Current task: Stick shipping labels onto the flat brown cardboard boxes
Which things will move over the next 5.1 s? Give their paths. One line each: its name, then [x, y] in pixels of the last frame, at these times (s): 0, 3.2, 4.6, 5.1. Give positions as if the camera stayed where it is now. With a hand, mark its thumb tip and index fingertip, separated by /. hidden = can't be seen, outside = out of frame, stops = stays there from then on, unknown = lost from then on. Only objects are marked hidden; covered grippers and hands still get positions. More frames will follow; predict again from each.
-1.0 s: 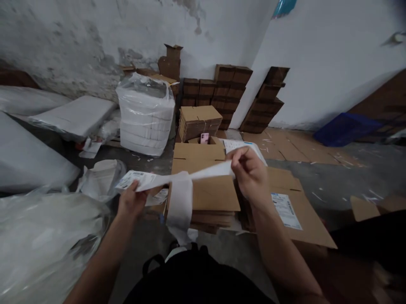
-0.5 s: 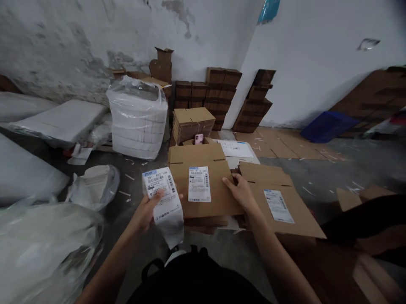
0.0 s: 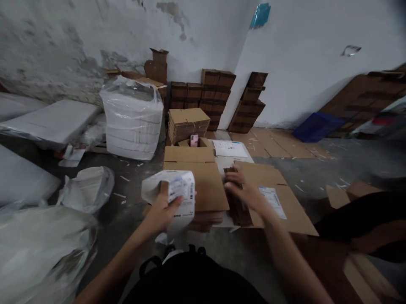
strip of white shipping labels: [174, 196] [173, 190] [150, 205] [161, 196]
flat brown cardboard box: hidden [180, 177] [180, 177] [191, 180]
left hand: [185, 198]/[185, 187] [188, 199]/[190, 189] [151, 191]/[155, 191] [161, 186]/[164, 184]
right hand: [216, 191]/[217, 171] [195, 192]/[195, 171] [183, 183]/[189, 168] [217, 183]/[219, 182]

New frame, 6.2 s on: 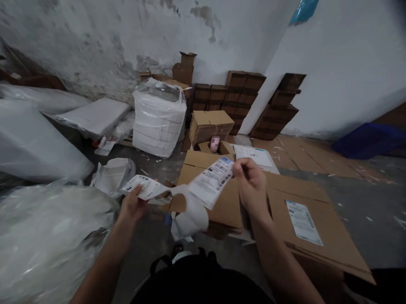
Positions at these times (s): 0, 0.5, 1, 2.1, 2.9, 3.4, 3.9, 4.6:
strip of white shipping labels: [159, 193] [181, 206] [189, 194] [178, 199] [178, 202] [184, 200] [186, 204] [189, 206]
flat brown cardboard box: [213, 193] [215, 188] [306, 210] stops
flat brown cardboard box: hidden hidden [213, 185] [212, 188] [207, 188] [216, 185] [217, 186] [231, 167]
white shipping label: [213, 181] [212, 195] [295, 216] stops
white shipping label: hidden hidden hidden [206, 191] [201, 192] [213, 189] [215, 190] [236, 171]
left hand: [147, 186]/[152, 178] [181, 192]/[183, 193] [195, 195]/[199, 190] [181, 190]/[182, 199] [177, 190]/[177, 197] [183, 190]/[185, 192] [184, 193]/[186, 195] [191, 203]/[193, 201]
right hand: [224, 169]/[221, 171] [232, 189]/[239, 186] [282, 189]/[281, 178] [235, 192]/[239, 189] [233, 201]/[235, 198] [230, 213]/[245, 190] [245, 217]/[249, 194] [262, 192]/[256, 182]

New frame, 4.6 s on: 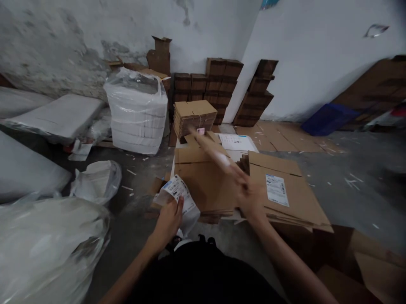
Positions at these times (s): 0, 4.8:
strip of white shipping labels: [180, 199] [173, 206]
left hand: [180, 196]/[183, 195] [173, 195]/[174, 199]
right hand: [246, 175]/[240, 166] [220, 187]/[230, 182]

